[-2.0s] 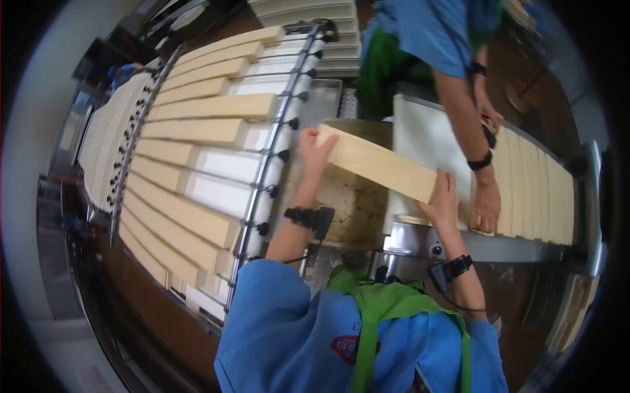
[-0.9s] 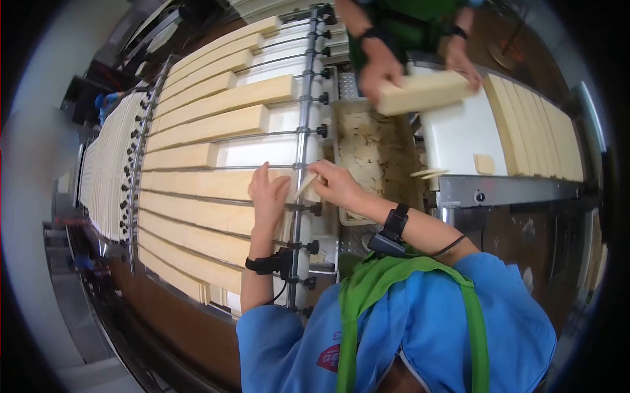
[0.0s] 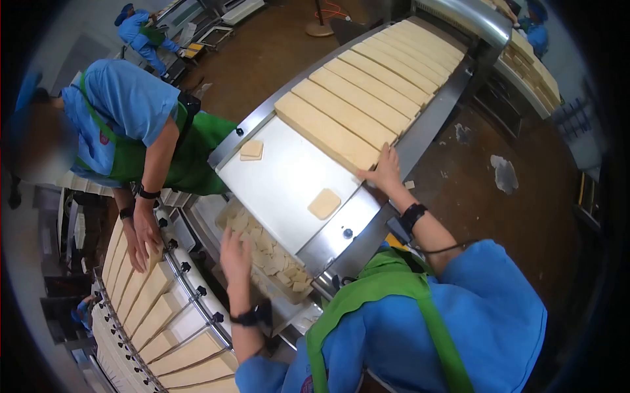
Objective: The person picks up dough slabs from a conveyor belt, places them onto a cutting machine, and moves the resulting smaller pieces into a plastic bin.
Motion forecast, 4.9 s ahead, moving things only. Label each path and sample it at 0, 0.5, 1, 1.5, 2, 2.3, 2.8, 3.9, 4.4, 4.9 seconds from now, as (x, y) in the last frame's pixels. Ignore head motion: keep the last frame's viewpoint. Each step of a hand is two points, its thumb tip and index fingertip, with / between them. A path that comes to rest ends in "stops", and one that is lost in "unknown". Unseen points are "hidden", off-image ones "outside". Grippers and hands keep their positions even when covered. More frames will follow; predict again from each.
long dough slab: (328, 133) (325, 137) (291, 177) (210, 285) (180, 325) (172, 331) (168, 325) stops
long dough slab: (345, 115) (345, 115) (345, 115) (345, 115) (345, 115) (345, 115) (321, 133) (272, 210) outside outside
small dough offcut: hidden hidden hidden (228, 261) (201, 310) (214, 292) hidden hidden hidden hidden
left hand: (247, 241)/(240, 232) (289, 112)/(280, 103) (252, 183)/(236, 178) (167, 317)/(171, 318) (180, 315)/(170, 311) (200, 311)/(195, 306) (242, 230)/(231, 218) (236, 229)/(223, 235) outside outside
right hand: (361, 172)/(387, 144) (357, 177)/(372, 148) (345, 183)/(340, 152) (226, 269)/(209, 242) (198, 307)/(187, 299) (214, 289)/(205, 276) (353, 172)/(370, 150) (319, 200)/(305, 169) outside/(270, 391) outside

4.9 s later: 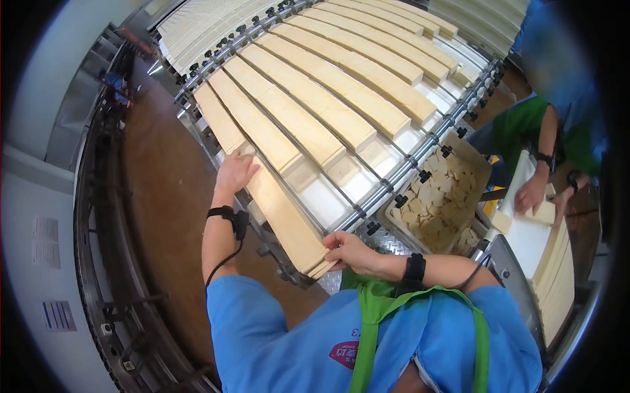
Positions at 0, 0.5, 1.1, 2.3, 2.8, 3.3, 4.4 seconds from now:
long dough slab: (285, 216) (275, 202) (276, 193) (247, 142) stops
small dough offcut: (321, 267) (307, 246) (452, 213) hidden hidden hidden hidden
left hand: (256, 165)/(247, 163) (252, 157)/(239, 144) (308, 249)/(303, 233) (314, 193)/(305, 182) (305, 180)/(298, 170) (290, 165)/(280, 147) (551, 209)/(553, 199)
right hand: (326, 257)/(323, 244) (313, 238)/(307, 223) (463, 215)/(463, 200) (477, 240)/(477, 232) (478, 240)/(478, 232) (491, 241)/(491, 234) (531, 265)/(537, 269)

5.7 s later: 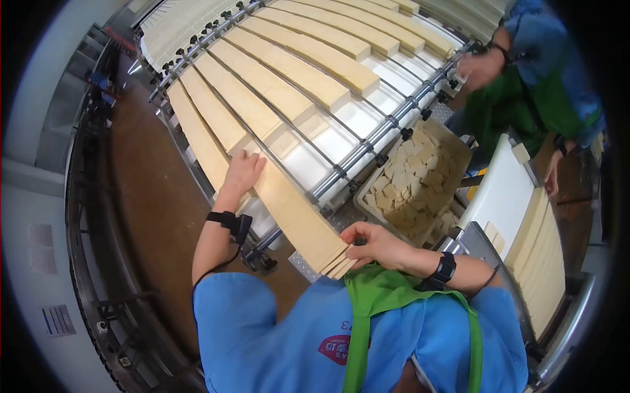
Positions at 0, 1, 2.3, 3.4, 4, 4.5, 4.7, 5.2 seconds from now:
long dough slab: (298, 216) (273, 188) (294, 177) (283, 174) (278, 182) (272, 175) (275, 181) (276, 181)
small dough offcut: (340, 265) (317, 242) (458, 211) hidden hidden hidden (455, 224) (450, 225)
left hand: (264, 162)/(256, 164) (244, 149)/(227, 142) (310, 231)/(271, 198) (307, 230)/(268, 197) (307, 227)/(266, 198) (307, 223)/(266, 195) (304, 223)/(266, 196) (303, 219)/(266, 195)
right hand: (347, 255)/(342, 242) (323, 231)/(320, 218) (454, 216)/(456, 205) (458, 225)/(456, 219) stops

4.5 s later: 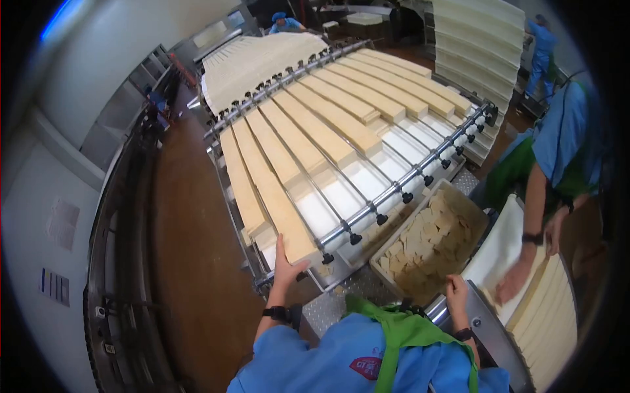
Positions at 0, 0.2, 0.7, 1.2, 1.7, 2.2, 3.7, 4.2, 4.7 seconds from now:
long dough slab: (285, 216) (286, 220) (288, 219) (287, 221) (288, 223) (286, 221) (273, 206) (275, 206) (270, 193)
left hand: (309, 262)/(281, 234) (307, 262)/(280, 235) (307, 259)/(281, 234) (306, 258)/(281, 234) (306, 255)/(280, 233) (306, 253)/(281, 233) (299, 249)/(281, 232) (302, 248)/(296, 228) (314, 251)/(314, 241)

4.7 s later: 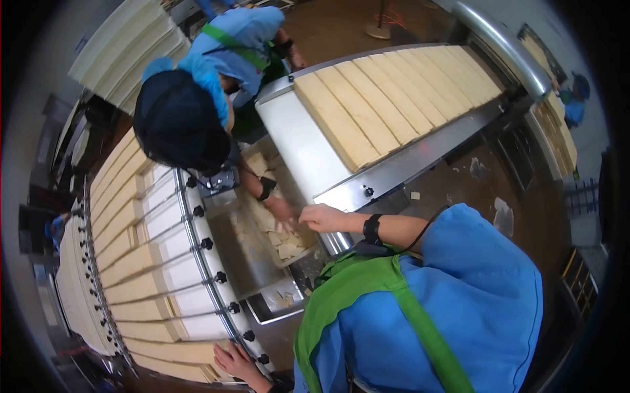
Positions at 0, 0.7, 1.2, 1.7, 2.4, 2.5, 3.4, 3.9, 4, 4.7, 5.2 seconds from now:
long dough slab: (187, 352) (177, 352) (179, 351) (174, 353) stops
long dough slab: (333, 123) (333, 123) (326, 124) (326, 120) (320, 129) (310, 135) (216, 315) (197, 331) (199, 330) (177, 333) (174, 329)
long dough slab: (357, 111) (357, 111) (357, 111) (357, 111) (357, 111) (357, 111) (357, 111) (357, 111) (357, 111) (357, 111) (344, 115)
small dough offcut: hidden hidden hidden hidden hidden hidden (245, 310) (218, 329) (217, 326) (215, 230) hidden
left hand: (236, 347)/(227, 345) (229, 346)/(215, 348) (232, 343)/(218, 341) (274, 205)/(261, 190) (296, 98)/(288, 91) (277, 108)/(267, 104) (167, 325)/(169, 321) (168, 330)/(163, 330) (176, 329)/(173, 328) (224, 324)/(219, 326) (223, 296)/(218, 291)
right hand: (309, 224)/(302, 222) (330, 208)/(320, 202) (353, 183)/(359, 167) (345, 172)/(356, 157) (348, 173)/(354, 150) (344, 174)/(347, 149) (238, 311)/(228, 299) (214, 331)/(206, 319) (213, 329)/(206, 317) (224, 236)/(214, 218) (372, 155)/(383, 146)

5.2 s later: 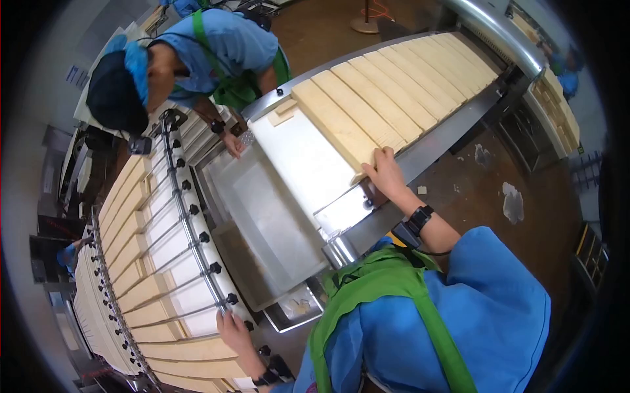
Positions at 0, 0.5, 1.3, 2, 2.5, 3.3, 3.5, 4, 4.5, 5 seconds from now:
long dough slab: (335, 126) (337, 129) (265, 197) (211, 317) (187, 327) (179, 329) stops
long dough slab: hidden hidden hidden hidden hidden (365, 103) (366, 102) (346, 117) (254, 206) (195, 295)
small dough offcut: hidden hidden hidden (222, 320) (225, 307) hidden hidden hidden hidden hidden
left hand: (235, 316)/(230, 311) (307, 94)/(302, 85) (216, 208)/(206, 216) (181, 327)/(177, 328) (222, 320)/(218, 316) (338, 128)/(332, 111) (343, 85)/(337, 74) (312, 102)/(301, 95) (219, 224)/(209, 233) (169, 297)/(170, 300)
right hand: (367, 166)/(377, 155) (363, 166)/(374, 153) (318, 195)/(303, 157) (217, 317)/(203, 307) (227, 299)/(211, 291) (389, 140)/(404, 128) (389, 142)/(404, 128) (382, 152)/(390, 130) (309, 188)/(295, 155) (202, 279)/(191, 266)

